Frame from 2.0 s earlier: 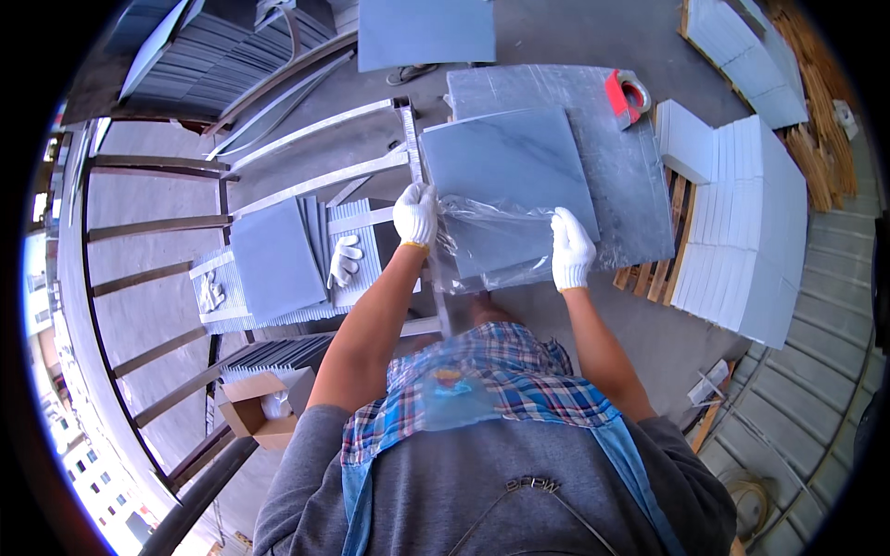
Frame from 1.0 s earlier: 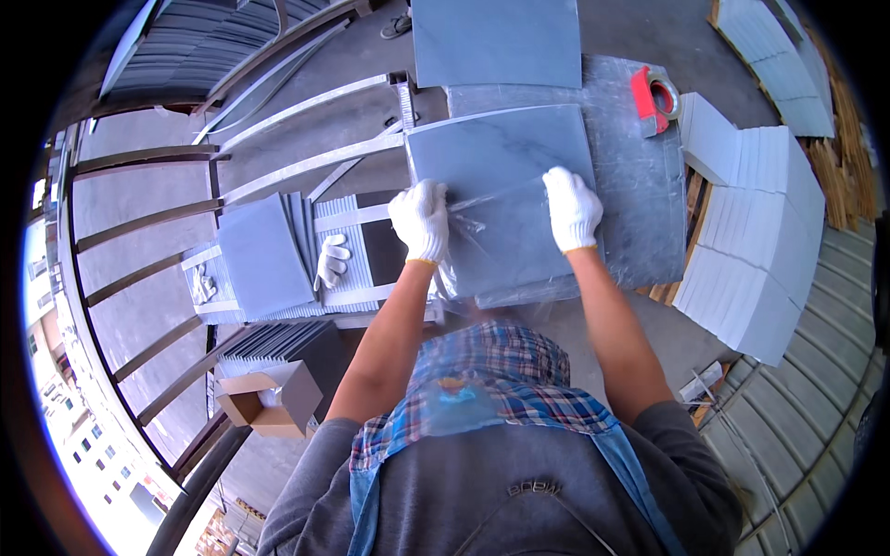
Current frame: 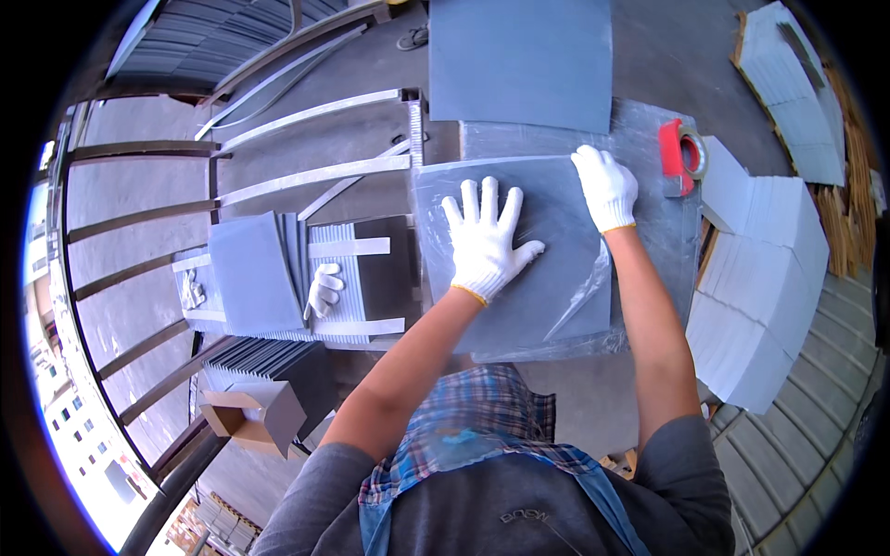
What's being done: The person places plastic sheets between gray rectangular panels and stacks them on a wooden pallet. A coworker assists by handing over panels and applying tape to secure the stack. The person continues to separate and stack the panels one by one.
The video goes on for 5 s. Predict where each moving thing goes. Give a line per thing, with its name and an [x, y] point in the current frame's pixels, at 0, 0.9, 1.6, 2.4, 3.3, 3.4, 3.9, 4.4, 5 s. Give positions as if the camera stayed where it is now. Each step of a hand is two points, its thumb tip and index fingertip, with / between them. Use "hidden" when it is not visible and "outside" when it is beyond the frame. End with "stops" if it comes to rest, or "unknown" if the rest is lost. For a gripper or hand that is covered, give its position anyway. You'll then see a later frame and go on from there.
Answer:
gray rectangular panel: [520, 58] [520, 58] [520, 58] [520, 58] [520, 58] [520, 58] [504, 206] [520, 238] [515, 250]
left hand: [534, 245]/[512, 190] [532, 239]/[512, 189] [500, 212]/[472, 170] [508, 212]/[475, 169] [506, 211]/[481, 186] [500, 209]/[480, 192] [440, 206]/[428, 190] [427, 205]/[439, 206] [406, 255]/[439, 257]
right hand: [576, 158]/[583, 154] [547, 223]/[574, 203] [556, 236]/[585, 213] [561, 234]/[590, 211] [567, 229]/[597, 207] [566, 233]/[593, 216] [587, 245]/[614, 225] [644, 291]/[653, 279] [615, 304]/[631, 293]

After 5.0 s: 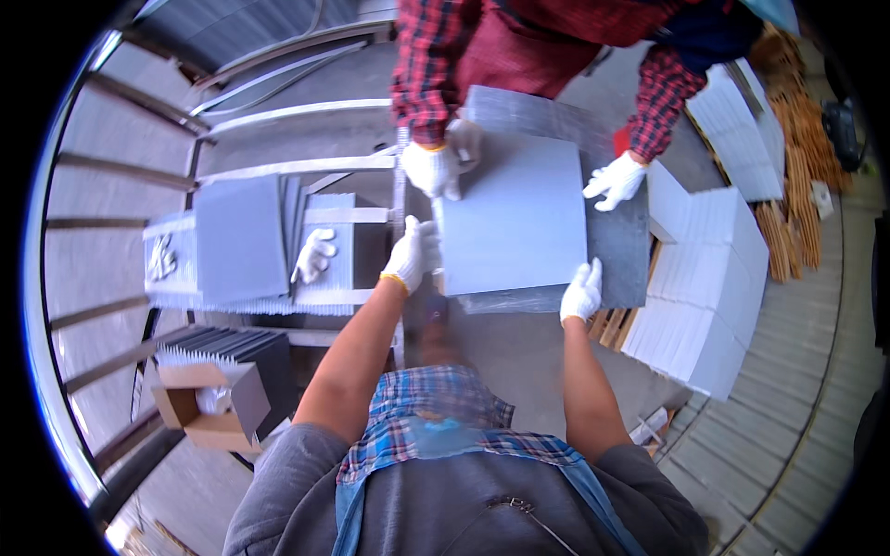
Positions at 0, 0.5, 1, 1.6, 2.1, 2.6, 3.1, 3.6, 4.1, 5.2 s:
clear plastic sheet: hidden hidden hidden hidden [219, 393] [219, 391] [283, 338] [288, 342] [276, 356] [271, 322]
left hand: [409, 216]/[433, 226] [327, 310]/[339, 317] [266, 354]/[279, 353] [232, 384]/[223, 388] [221, 389]/[224, 391] [241, 390]/[242, 393] [296, 367]/[290, 356] [268, 331]/[275, 323] [266, 331]/[270, 336] [207, 356]/[216, 363]
right hand: [586, 265]/[597, 259] [563, 294]/[580, 288] [439, 329]/[450, 309] [435, 330]/[444, 315] [388, 325]/[396, 313] [297, 335]/[302, 322] [284, 321]/[283, 302] [290, 329]/[295, 294] [269, 355]/[260, 329] [337, 270]/[331, 270]

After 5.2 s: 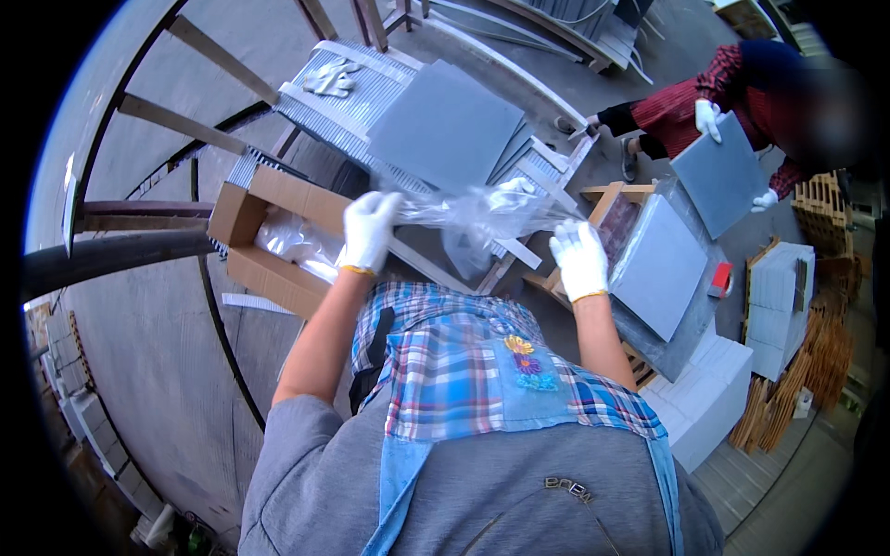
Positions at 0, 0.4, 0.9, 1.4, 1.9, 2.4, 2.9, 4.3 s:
clear plastic sheet: [508, 222] [508, 257] [525, 280] [517, 283] [543, 290] [575, 316] [613, 325] [665, 268]
clear plastic sheet: [424, 213] [270, 229] [324, 254] [319, 256] stops
open cardboard box: [288, 240] [288, 240] [305, 258] [306, 249] stops
left hand: [394, 198]/[394, 211] [289, 250]/[290, 250] [357, 232]/[352, 238] [325, 226]/[310, 226] [528, 288]/[531, 238] [565, 279]/[561, 274] [615, 288]/[611, 285] [669, 224]/[678, 219]
right hand: [587, 229]/[579, 225] [594, 259]/[587, 261] [577, 259]/[570, 261] [570, 257]/[564, 258] [592, 274]/[584, 271] [631, 324]/[628, 319] [652, 340]/[650, 338] [695, 268]/[694, 269]

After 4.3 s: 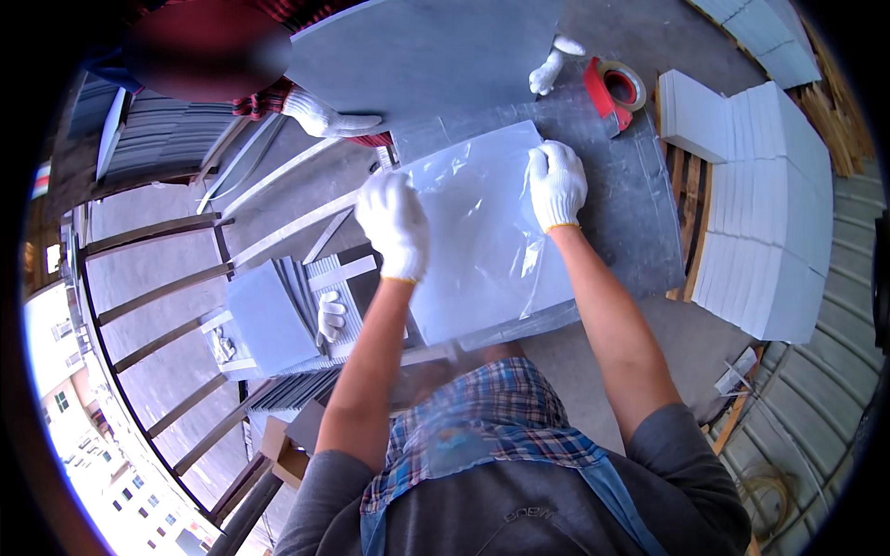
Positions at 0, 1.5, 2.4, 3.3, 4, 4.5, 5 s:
clear plastic sheet: [476, 229] [509, 297] hidden hidden hidden hidden hidden
gray rectangular panel: [424, 58] [424, 58] [472, 214] [475, 244] stops
left hand: [406, 197]/[403, 178] [435, 253]/[424, 234] [391, 236]/[386, 229] [390, 282]/[419, 280] [290, 434]/[296, 429] [336, 390]/[343, 379] [438, 287]/[430, 277]
right hand: [534, 151]/[539, 151] [574, 257]/[556, 188] [592, 245]/[579, 209] [602, 266]/[612, 240] [422, 359]/[416, 334] [450, 342]/[462, 312] [547, 282]/[563, 247]

